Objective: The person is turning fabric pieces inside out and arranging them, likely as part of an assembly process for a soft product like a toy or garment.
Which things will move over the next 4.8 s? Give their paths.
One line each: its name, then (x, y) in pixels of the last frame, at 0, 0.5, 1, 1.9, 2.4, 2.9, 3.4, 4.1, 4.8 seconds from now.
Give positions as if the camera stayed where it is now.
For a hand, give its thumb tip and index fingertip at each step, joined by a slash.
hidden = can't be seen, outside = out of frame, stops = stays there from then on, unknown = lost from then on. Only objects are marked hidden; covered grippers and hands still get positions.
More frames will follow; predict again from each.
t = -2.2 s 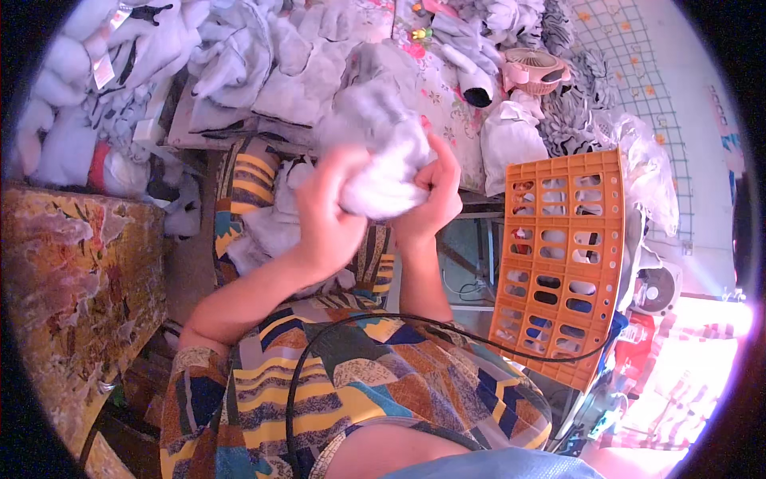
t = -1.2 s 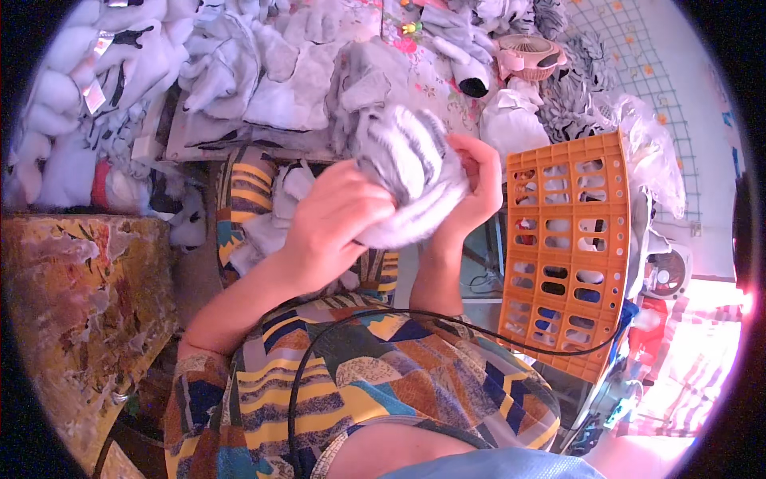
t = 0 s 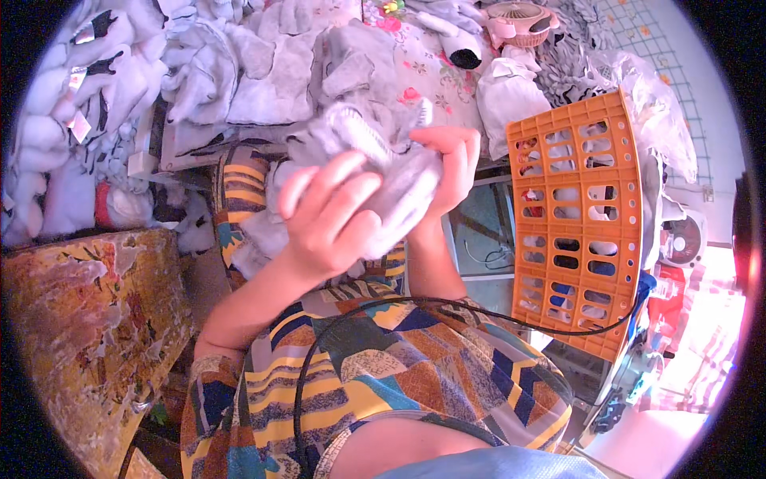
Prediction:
grey fleece glove with black inside: (373, 174) (367, 181) (357, 165) (384, 193) (358, 188) (364, 176) (384, 193) (353, 172) (352, 184)
left hand: (379, 211)/(359, 221) (350, 193)/(329, 190) (343, 180)/(333, 156) (368, 225)/(375, 195) (324, 172)/(336, 138) (345, 199)/(343, 184) (369, 217)/(365, 210) (313, 175)/(308, 150) (346, 195)/(333, 172)
right hand: (408, 144)/(423, 131) (386, 157)/(417, 95) (373, 178)/(377, 115) (376, 170)/(387, 157) (387, 216)/(344, 122) (368, 175)/(375, 125) (377, 168)/(391, 168) (353, 195)/(341, 131) (343, 182)/(345, 130)

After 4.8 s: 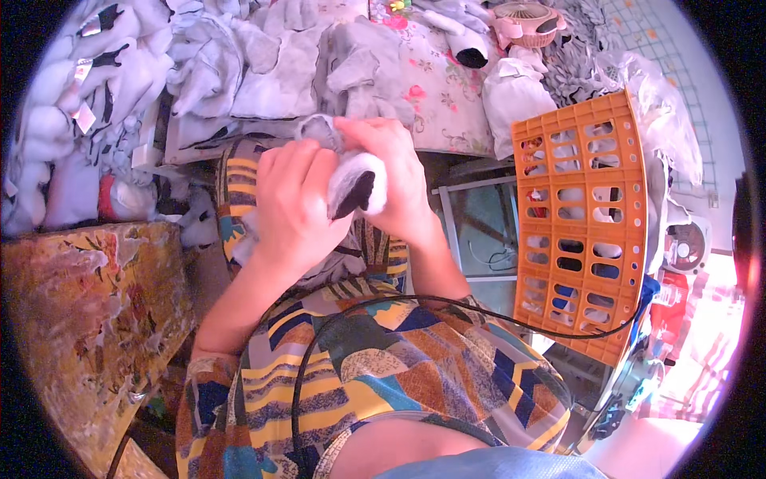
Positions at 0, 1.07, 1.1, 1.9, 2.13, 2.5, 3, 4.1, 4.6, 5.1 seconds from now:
grey fleece glove with black inside: (353, 177) (359, 167) (358, 170) (358, 157) (360, 138) (370, 134) (387, 153) (380, 180) (421, 205) (372, 169)
left hand: (348, 189)/(334, 165) (333, 161)/(334, 135) (334, 161)/(336, 137) (329, 157)/(340, 129) (369, 170)/(376, 145) (354, 153)/(356, 122) (375, 184)/(382, 161) (367, 166)/(370, 141) (402, 202)/(400, 131) (333, 131)/(333, 129)
right hand: (345, 176)/(346, 123) (357, 182)/(350, 110) (360, 180)/(346, 112) (366, 181)/(379, 109) (367, 179)/(374, 103) (376, 160)/(384, 135) (388, 145)/(394, 121) (388, 173)/(427, 97) (423, 161)/(426, 94) (429, 136)/(409, 115)

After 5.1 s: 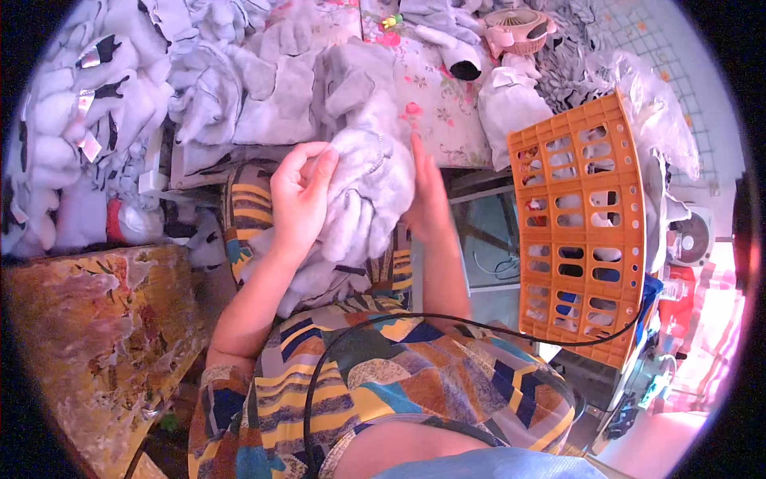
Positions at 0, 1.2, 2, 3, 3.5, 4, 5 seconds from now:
grey fleece glove with black inside: (369, 192) (349, 91) stops
grey fleece glove with black inside: hidden (338, 204) (375, 184) (381, 192) (388, 191) (377, 166) (379, 201)
left hand: (329, 157)/(330, 155) (292, 227)/(284, 198) (344, 159)/(342, 154) (360, 198)/(363, 177) (403, 240)/(393, 216) (352, 176)/(347, 150) (354, 240)/(356, 201)
right hand: (422, 155)/(403, 134) (355, 183)/(345, 179) (417, 178)/(406, 148) (402, 189)/(404, 158) (409, 174)/(417, 166) (399, 176)/(405, 146) (401, 172)/(409, 149)

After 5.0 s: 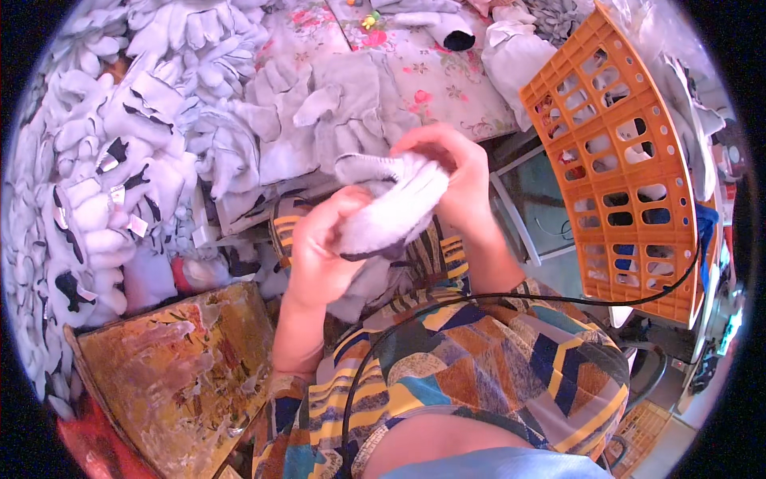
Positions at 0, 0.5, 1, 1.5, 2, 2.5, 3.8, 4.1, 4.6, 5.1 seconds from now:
grey fleece glove with black inside: (390, 204) (377, 193) (388, 195) (394, 194) (383, 194) (390, 195) (381, 219) (395, 223) (408, 201) (387, 202)
left hand: (376, 246)/(366, 210) (298, 189)/(337, 167) (380, 205)/(373, 201) (386, 215)/(370, 195) (361, 195)/(355, 160) (388, 224)/(375, 200) (346, 204)/(352, 175) (354, 203)/(358, 177) (401, 239)/(396, 230) (386, 231)/(380, 214)
right hand: (407, 169)/(406, 145) (434, 153)/(396, 132) (387, 189)/(408, 178) (392, 175)/(405, 134) (428, 226)/(374, 144) (398, 179)/(399, 142) (423, 249)/(354, 159) (435, 281)/(353, 176) (402, 154)/(414, 137) (383, 191)/(383, 175)

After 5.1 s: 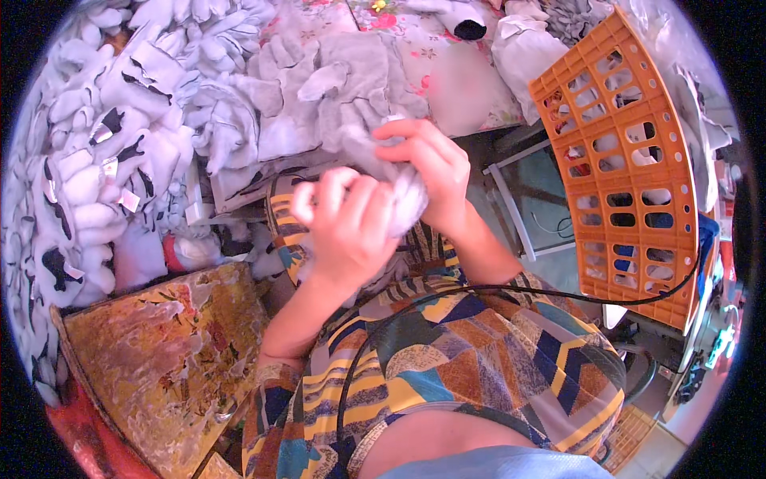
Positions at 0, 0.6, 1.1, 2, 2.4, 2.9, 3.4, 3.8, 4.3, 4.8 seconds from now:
grey fleece glove with black inside: (393, 182) (385, 195) (386, 198) (406, 220) (416, 216) (410, 217) (402, 219) (401, 221) (427, 222) (394, 212)
left hand: (389, 213)/(384, 194) (344, 173)/(342, 136) (356, 168)/(352, 149) (393, 215)/(393, 174) (410, 227)/(376, 228) (421, 252)/(376, 247) (379, 247)/(350, 256) (399, 255)/(364, 268) (427, 260)/(412, 267) (384, 186)/(380, 153)
right hand: (389, 171)/(390, 154) (412, 219)/(352, 130) (395, 205)/(365, 121) (441, 206)/(362, 145) (425, 187)/(452, 126) (426, 223)/(444, 202) (413, 246)/(414, 219) (416, 241)/(417, 229) (421, 187)/(472, 130) (428, 202)/(369, 139)

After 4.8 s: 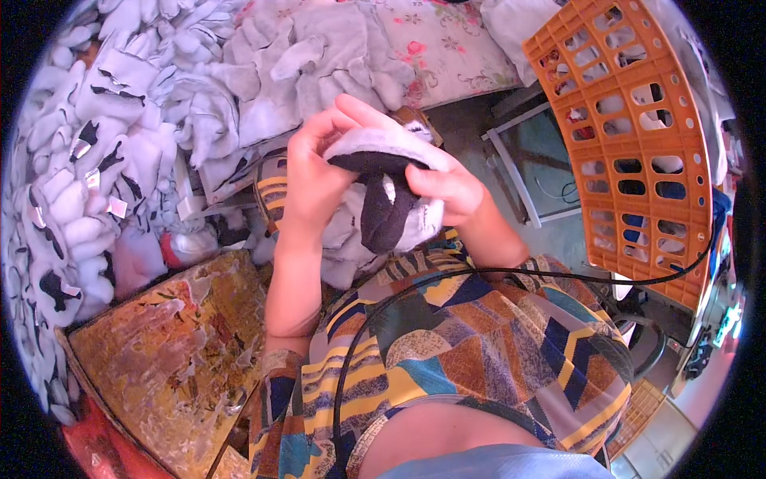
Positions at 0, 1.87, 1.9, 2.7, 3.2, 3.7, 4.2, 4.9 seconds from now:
grey fleece glove with black inside: (385, 186) (365, 162) (368, 161) (464, 12) stops
grey fleece glove with black inside: hidden hidden hidden (355, 215) (355, 215) (347, 213) (354, 209) (412, 90)
left hand: (369, 160)/(362, 125) (337, 172)/(348, 128) (341, 164)/(350, 123) (333, 167)/(326, 158) (316, 171)/(310, 166) (306, 173)/(303, 163) (347, 195)/(330, 179) (312, 234)/(306, 220)
right hand: (411, 176)/(344, 112) (417, 148)/(410, 135) (421, 143)/(409, 129) (381, 179)/(371, 153) (376, 209)/(363, 181) (363, 185)/(361, 174) (352, 212)/(349, 185) (477, 104)/(442, 109)

